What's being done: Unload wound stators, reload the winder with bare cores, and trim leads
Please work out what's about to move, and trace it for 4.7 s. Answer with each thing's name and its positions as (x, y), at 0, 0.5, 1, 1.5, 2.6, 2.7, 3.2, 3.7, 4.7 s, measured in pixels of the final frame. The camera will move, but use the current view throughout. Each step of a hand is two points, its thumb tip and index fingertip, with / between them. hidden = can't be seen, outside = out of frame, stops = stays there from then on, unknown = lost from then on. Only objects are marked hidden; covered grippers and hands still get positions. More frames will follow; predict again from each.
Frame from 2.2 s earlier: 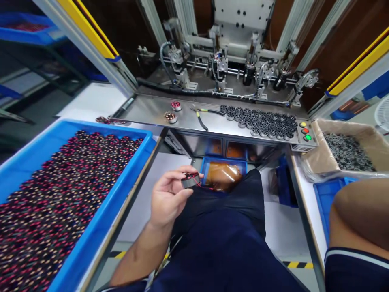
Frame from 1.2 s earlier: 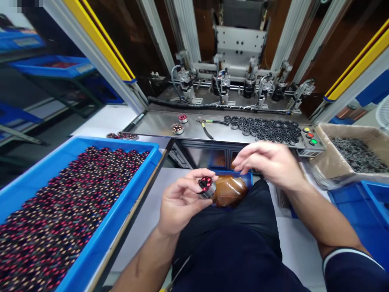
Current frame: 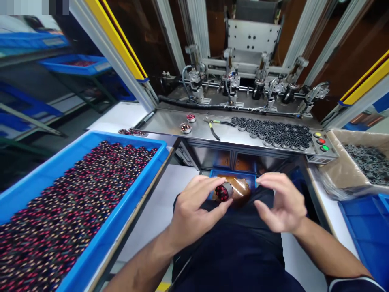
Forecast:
red and copper wound stator: (224, 191) (223, 193) (222, 192) (212, 189) (215, 192) (214, 196) (173, 184) (159, 180) (209, 182)
green and black wire cutters: (215, 125) (215, 125) (215, 125) (215, 125) (215, 125) (215, 125) (209, 123) (212, 125) (243, 215)
left hand: (229, 198)/(232, 180) (219, 194)/(230, 183) (219, 201)/(225, 187) (217, 198)/(212, 179) (215, 202)/(218, 186) (213, 204)/(217, 188) (175, 191)/(173, 177) (150, 179)/(160, 173) (215, 189)/(210, 173)
right hand: (248, 201)/(252, 186) (229, 189)/(229, 195) (231, 218)/(239, 193) (233, 192)/(238, 182) (226, 209)/(228, 195) (221, 205)/(220, 205) (209, 130)/(213, 120) (213, 131)/(214, 125) (242, 233)/(236, 204)

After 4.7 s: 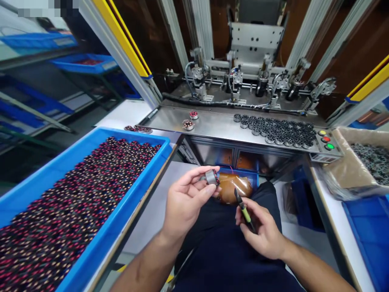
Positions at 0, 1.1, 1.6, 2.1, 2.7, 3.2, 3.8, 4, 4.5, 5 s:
red and copper wound stator: (211, 178) (208, 183) (207, 185) (206, 188) (206, 189) (207, 191) (209, 194) (210, 195) (211, 196) (212, 191)
green and black wire cutters: (244, 212) (228, 207) (233, 208) (230, 209) (229, 207) (231, 209) (229, 207) (230, 208) (232, 210) (247, 206)
left hand: (216, 184)/(212, 169) (212, 190)/(209, 174) (209, 191)/(206, 177) (207, 193)/(207, 185) (206, 193)/(207, 185) (207, 197)/(208, 188) (207, 200)/(209, 190) (208, 202)/(210, 192) (210, 203)/(212, 193) (211, 197)/(211, 187)
right hand: (242, 229)/(237, 201) (236, 225)/(222, 195) (240, 223)/(226, 195) (239, 225)/(222, 196) (239, 225)/(220, 197) (239, 225)/(222, 196) (236, 225)/(220, 195) (236, 225)/(220, 195) (237, 225)/(221, 196) (252, 224)/(238, 193)

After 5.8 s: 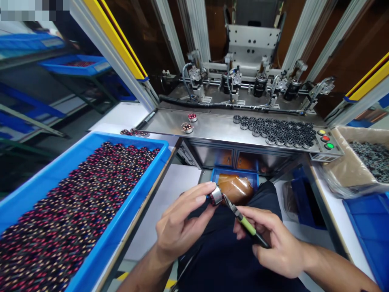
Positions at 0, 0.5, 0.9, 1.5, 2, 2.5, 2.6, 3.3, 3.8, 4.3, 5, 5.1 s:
red and copper wound stator: (215, 195) (216, 195) (217, 195) (194, 193) (189, 201) (159, 157) (156, 152) (143, 133) hidden hidden hidden hidden
green and black wire cutters: (246, 223) (246, 222) (246, 221) (257, 212) (246, 186) (215, 121) (216, 121) (217, 121) (215, 122) (211, 120) (214, 123) (214, 123)
copper wound stator: (187, 127) (187, 127) (187, 127) (187, 127) (187, 127) (187, 127) (187, 127) (187, 127) (187, 127) (188, 128) (177, 135) (194, 159)
left hand: (210, 205)/(205, 198) (211, 204)/(208, 197) (213, 203)/(210, 197) (184, 201)/(195, 172) (183, 215)/(181, 182) (96, 177)/(85, 171) (101, 149)/(87, 144) (145, 121)/(142, 120) (154, 108)/(155, 106) (184, 125)/(185, 122) (188, 140)/(172, 120) (196, 162)/(177, 139)
right hand: (258, 252)/(232, 210) (254, 250)/(232, 209) (251, 245)/(228, 212) (258, 234)/(248, 204) (246, 199)/(235, 174) (214, 125)/(214, 118) (213, 125)/(215, 119) (212, 124)/(214, 119) (213, 124)/(214, 119) (208, 125)/(210, 116) (221, 190)/(217, 183) (217, 191)/(214, 184)

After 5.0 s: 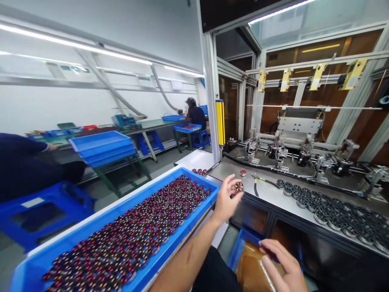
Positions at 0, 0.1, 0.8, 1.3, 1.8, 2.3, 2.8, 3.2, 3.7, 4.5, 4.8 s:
copper wound stator: (237, 188) (249, 212) (261, 248) (272, 241) (271, 248) (265, 252) (275, 259) (275, 255) (274, 250) (269, 258) (276, 263)
left hand: (242, 193)/(236, 176) (248, 215)/(240, 193) (264, 263)/(250, 218) (269, 250)/(263, 219) (270, 260)/(262, 218) (270, 267)/(261, 220) (270, 271)/(269, 232) (277, 269)/(277, 244) (277, 266)/(275, 238) (274, 272)/(273, 246) (273, 276)/(277, 250)
right hand: (263, 259)/(260, 246) (262, 255)/(259, 246) outside (267, 276)/(264, 275) (288, 265)/(280, 270) outside (284, 263)/(289, 275) (291, 265)/(293, 276) (289, 267)/(292, 279) (286, 257)/(284, 264) (287, 253)/(286, 260)

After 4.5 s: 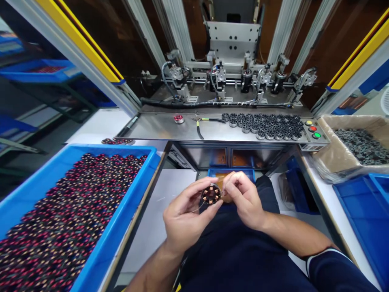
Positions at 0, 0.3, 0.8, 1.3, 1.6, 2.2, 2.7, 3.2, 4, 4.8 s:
copper wound stator: (210, 195) (217, 196) (213, 193) (217, 196) (213, 196) (211, 197) (222, 202) (222, 201) (229, 195) (229, 197)
left hand: (219, 200)/(211, 183) (220, 202)/(216, 185) (220, 197)/(211, 179) (224, 202)/(217, 182) (221, 204)/(217, 183) (221, 201)/(213, 183) (227, 215)/(230, 192) (232, 212)/(222, 188) (227, 211)/(227, 182) (200, 210)/(211, 192)
right hand: (227, 185)/(227, 189) (226, 183)/(228, 187) (225, 196)/(228, 196) (234, 190)/(235, 198) (232, 197)/(230, 189) (228, 210)/(225, 208) (228, 225)/(224, 217) (240, 211)/(235, 208) (245, 196)/(239, 200) (242, 193)/(240, 201)

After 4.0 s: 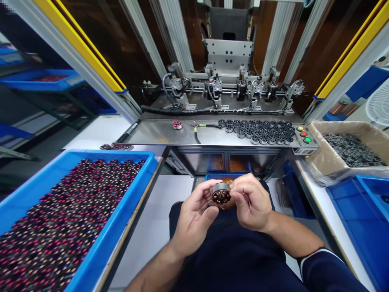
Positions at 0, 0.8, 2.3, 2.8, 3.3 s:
copper wound stator: (221, 193) (220, 195) hidden (202, 184) hidden
left hand: (218, 207)/(220, 183) (193, 206)/(204, 190) unknown

